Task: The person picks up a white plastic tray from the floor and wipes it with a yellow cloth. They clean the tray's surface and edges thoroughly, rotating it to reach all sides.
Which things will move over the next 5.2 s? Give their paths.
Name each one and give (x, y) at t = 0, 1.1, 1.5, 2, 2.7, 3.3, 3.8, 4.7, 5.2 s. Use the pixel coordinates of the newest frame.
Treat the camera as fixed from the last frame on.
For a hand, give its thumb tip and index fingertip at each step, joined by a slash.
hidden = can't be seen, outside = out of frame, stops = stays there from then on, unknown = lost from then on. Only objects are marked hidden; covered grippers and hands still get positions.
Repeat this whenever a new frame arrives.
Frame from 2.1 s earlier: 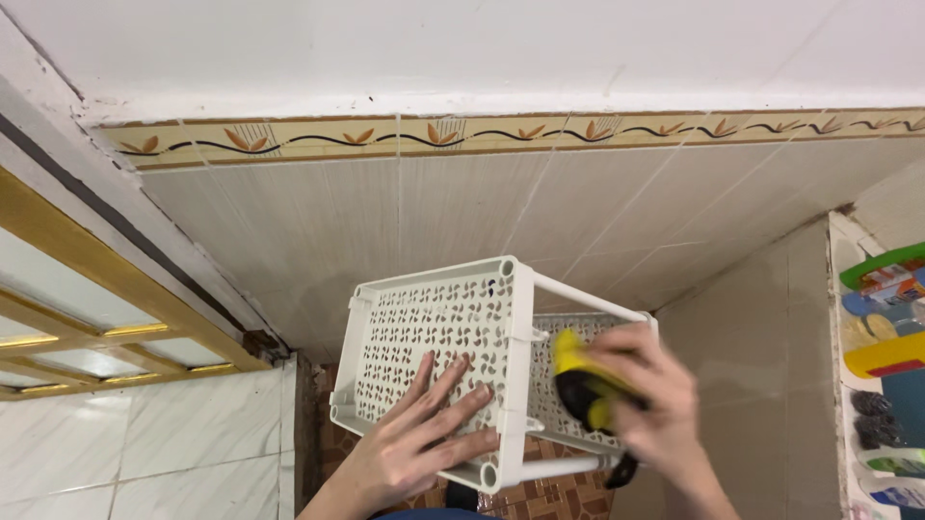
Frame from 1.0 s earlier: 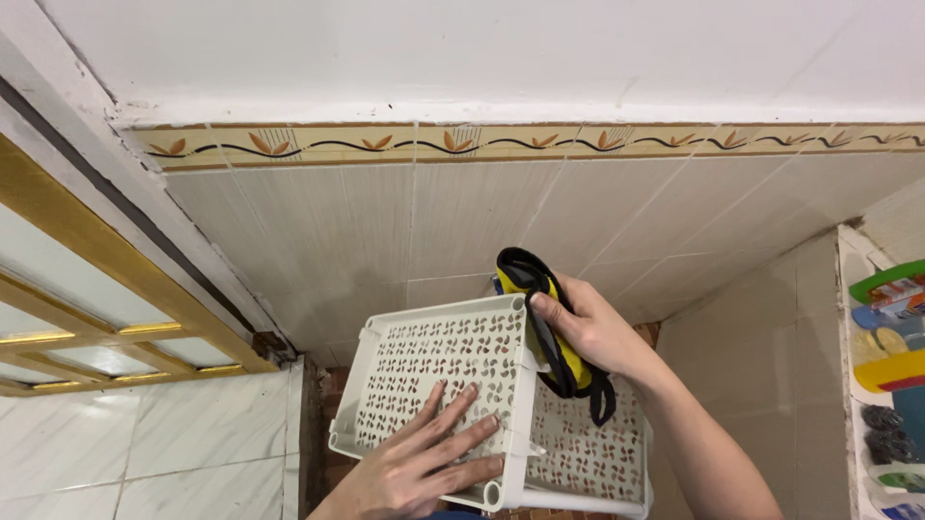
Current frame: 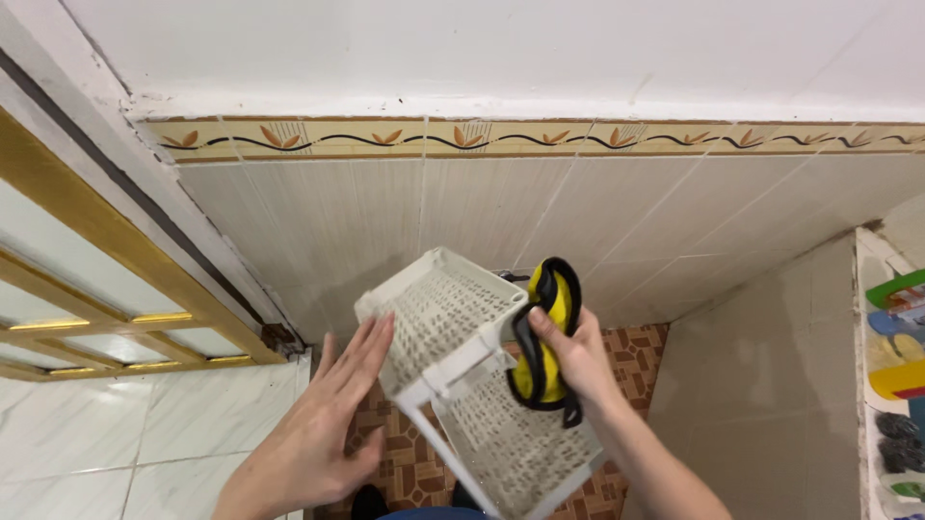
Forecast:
white plastic two-tier tray rack: (477, 376) (478, 376) (500, 361) (497, 393) (505, 364) (592, 397) (612, 403) (532, 423) (528, 427)
yellow cloth with black trim: (546, 335) (569, 402) (480, 427) (563, 284) (495, 429) (666, 303) (679, 323) (596, 356) (603, 346)
left hand: (373, 438)/(385, 320) (429, 418)/(453, 374) (442, 438)/(456, 396) (458, 477)/(476, 431) (440, 476)/(464, 422) (551, 491)/(563, 445) (577, 499)/(589, 448) (475, 491)/(483, 467) outside/(463, 463)
right hand: (532, 312)/(530, 307) (574, 382)/(572, 370) (455, 476)/(458, 414) (554, 307)/(549, 266) (496, 473)/(479, 417) (652, 329)/(656, 279) (664, 335)/(680, 282) (587, 380)/(583, 326) (587, 330)/(604, 318)

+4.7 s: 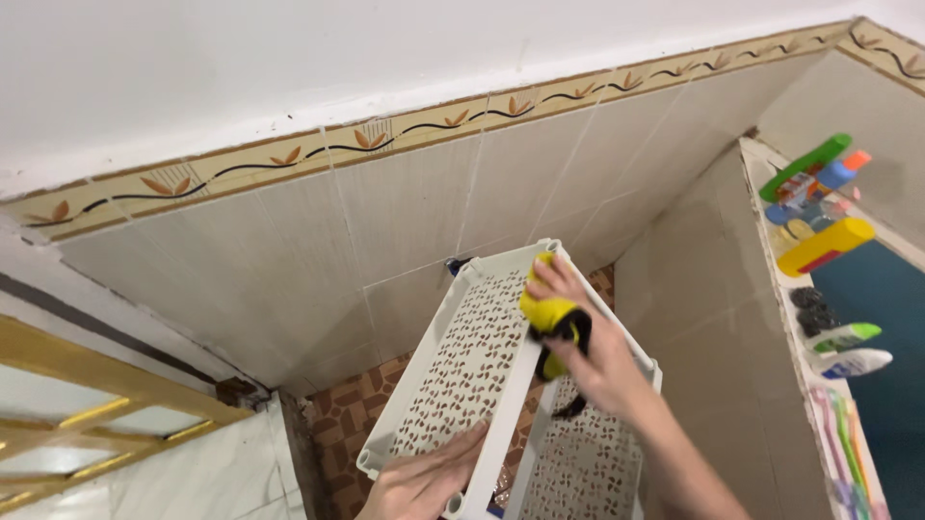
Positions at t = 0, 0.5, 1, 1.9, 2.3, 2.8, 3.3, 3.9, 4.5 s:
white plastic two-tier tray rack: (513, 390) (510, 396) (521, 380) (609, 375) (620, 368) (599, 376) (553, 369) (543, 339) (545, 335)
yellow cloth with black trim: (552, 311) (555, 300) (487, 366) (677, 369) (726, 391) (716, 349) (650, 329) (614, 350) (593, 354)
left hand: (479, 471)/(480, 447) (452, 516)/(460, 449) (477, 406)/(486, 366) (572, 429)/(604, 389) (604, 433)/(635, 389) (612, 436)/(647, 392) (546, 437)/(590, 387) (510, 410)/(530, 348) (513, 403)/(530, 360)
right hand: (551, 335)/(533, 288) (538, 290)/(549, 274) (495, 372)/(509, 354) (698, 406)/(665, 366) (716, 422)/(704, 386) (705, 376)/(698, 339) (645, 353)/(636, 321) (589, 413)/(604, 333) (579, 366)/(598, 329)

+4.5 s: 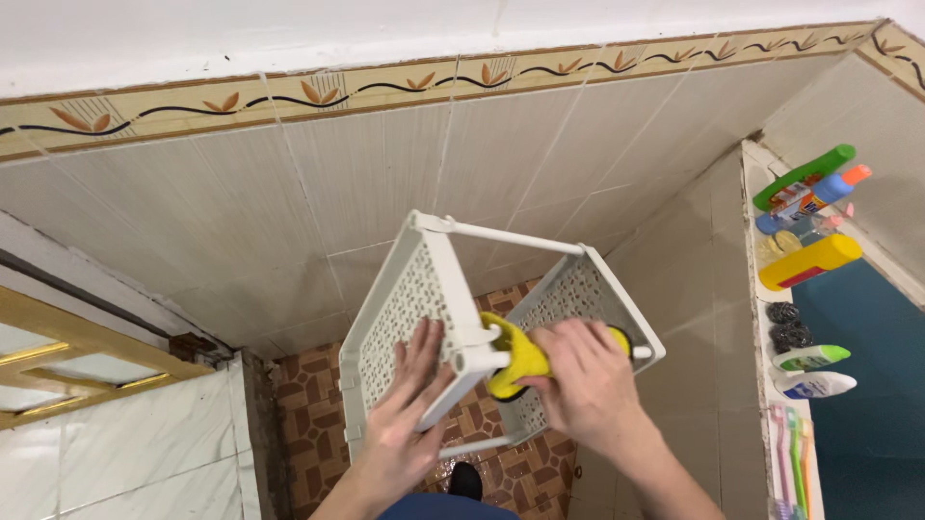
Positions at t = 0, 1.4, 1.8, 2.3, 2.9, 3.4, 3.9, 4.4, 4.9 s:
white plastic two-tier tray rack: (484, 332) (541, 329) (539, 315) (503, 293) (576, 282) (557, 258) (480, 271) (396, 287) (356, 279)
yellow cloth with black trim: (528, 358) (548, 363) (517, 381) (584, 347) (533, 431) (567, 368) (567, 334) (527, 222) (487, 262)
left hand: (444, 400)/(462, 357) (431, 346)/(437, 302) (451, 334)/(456, 329) (412, 320)/(397, 283) (503, 375)/(503, 329) (495, 356)/(493, 339) (432, 387)/(423, 372) (377, 412)/(365, 386) (358, 408)/(352, 390)
right hand: (514, 369)/(536, 333) (527, 379)/(515, 354) (492, 407)/(480, 385) (589, 369)/(574, 343) (519, 433)/(535, 420) (563, 397)/(544, 368) (595, 341)/(572, 331) (541, 245)/(530, 218) (449, 310)/(436, 286)

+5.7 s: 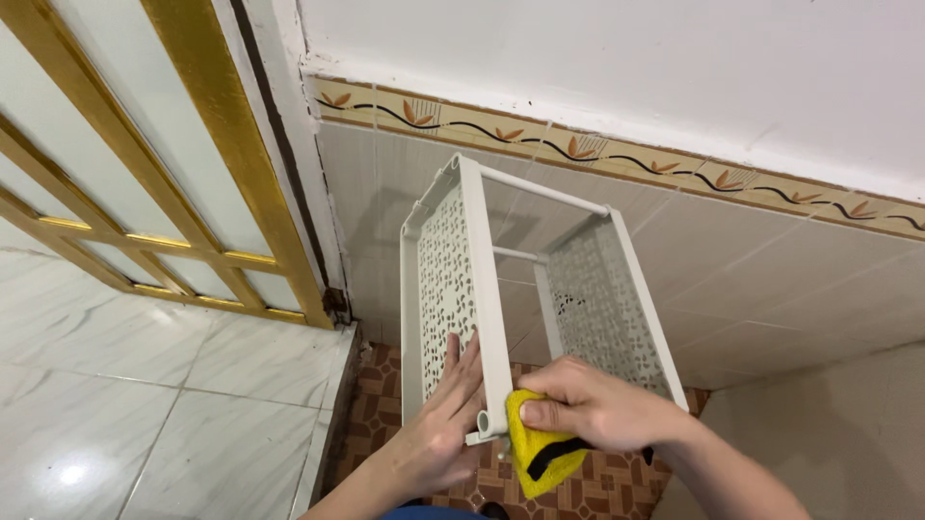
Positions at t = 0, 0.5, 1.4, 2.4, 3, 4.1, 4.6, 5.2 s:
white plastic two-tier tray rack: (528, 300) (520, 286) (626, 305) (610, 361) (575, 328) (548, 353) (604, 314) (596, 309)
yellow cloth with black trim: (546, 441) (612, 350) (778, 361) (665, 304) (632, 396) (604, 347) (562, 396) (766, 404)
left hand: (499, 438)/(506, 363) (485, 407)/(505, 381) (600, 438)/(614, 424) (649, 506)/(660, 455) (602, 450)/(623, 416) (565, 424)/(575, 340) (579, 346)/(530, 288) (548, 379)/(529, 323)
right hand: (518, 415)/(539, 433) (576, 398)/(562, 364) (738, 420)/(739, 383) (673, 283)/(643, 282) (641, 362)/(604, 358) (575, 364)/(575, 349) (533, 396)/(559, 367) (819, 438)/(827, 413)

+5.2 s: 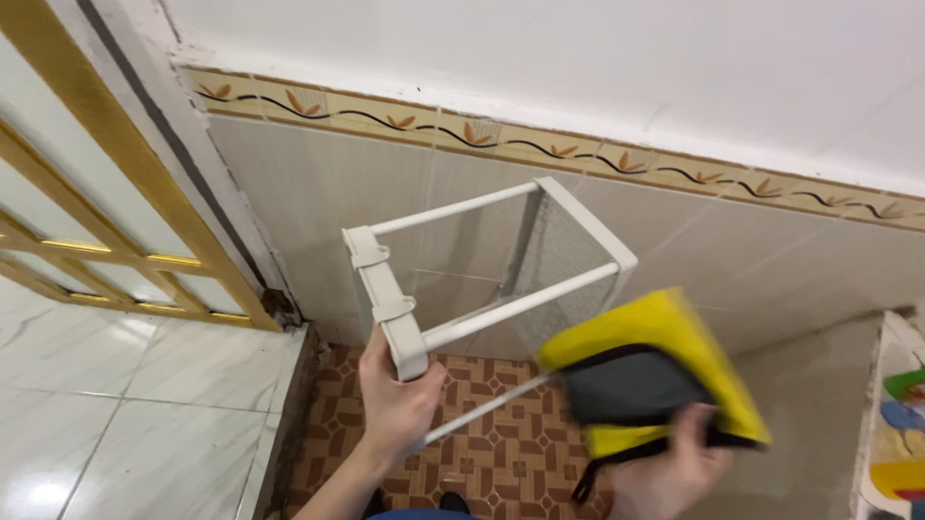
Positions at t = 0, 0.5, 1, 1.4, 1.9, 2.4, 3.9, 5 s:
white plastic two-tier tray rack: (484, 296) (492, 333) (488, 341) (505, 342) (503, 350) (489, 341) (555, 350) (490, 293)
yellow cloth with black trim: (650, 383) (653, 319) (621, 341) (543, 400) (517, 431) (598, 393) (514, 437) (596, 417)
left hand: (435, 367)/(417, 312) (439, 392)/(431, 337) (440, 408)/(435, 354) (496, 431)/(474, 352) (498, 436)/(479, 355) (438, 435)/(435, 371) (445, 372)/(444, 333) (405, 390)/(393, 386)
right hand: (692, 413)/(706, 388) (593, 357)/(624, 320) (619, 352)/(615, 322) (535, 411)/(532, 372) (495, 439)/(497, 391) (582, 409)/(582, 374) (484, 462)/(500, 433) (605, 409)/(602, 390)

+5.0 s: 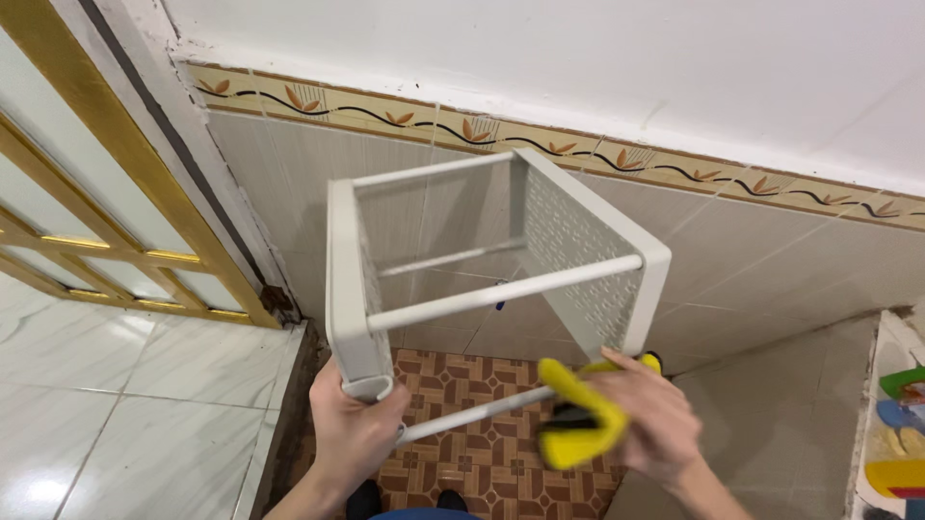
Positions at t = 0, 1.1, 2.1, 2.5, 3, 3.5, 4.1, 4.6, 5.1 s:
white plastic two-tier tray rack: (484, 289) (602, 340) (525, 334) (511, 324) (551, 336) (624, 378) (604, 391) (560, 344) (650, 403)
yellow cloth with black trim: (590, 412) (762, 433) (545, 478) (562, 435) (663, 467) (606, 512) (827, 497) outside (618, 383)
left hand: (399, 386)/(387, 382) (534, 464)/(536, 450) (486, 442)/(499, 395) (441, 420)/(457, 390) (461, 419)/(483, 401) (544, 471)/(582, 448) (512, 435)/(532, 413) (454, 374)/(461, 343) (506, 414)/(519, 383)
right hand: (599, 404)/(596, 384) (719, 436)/(718, 411) (520, 436)/(528, 446) (539, 443)/(542, 400) (649, 498)/(648, 448) (604, 513)/(606, 472) (881, 519)/(852, 471) outside/(795, 503) (646, 396)/(633, 374)

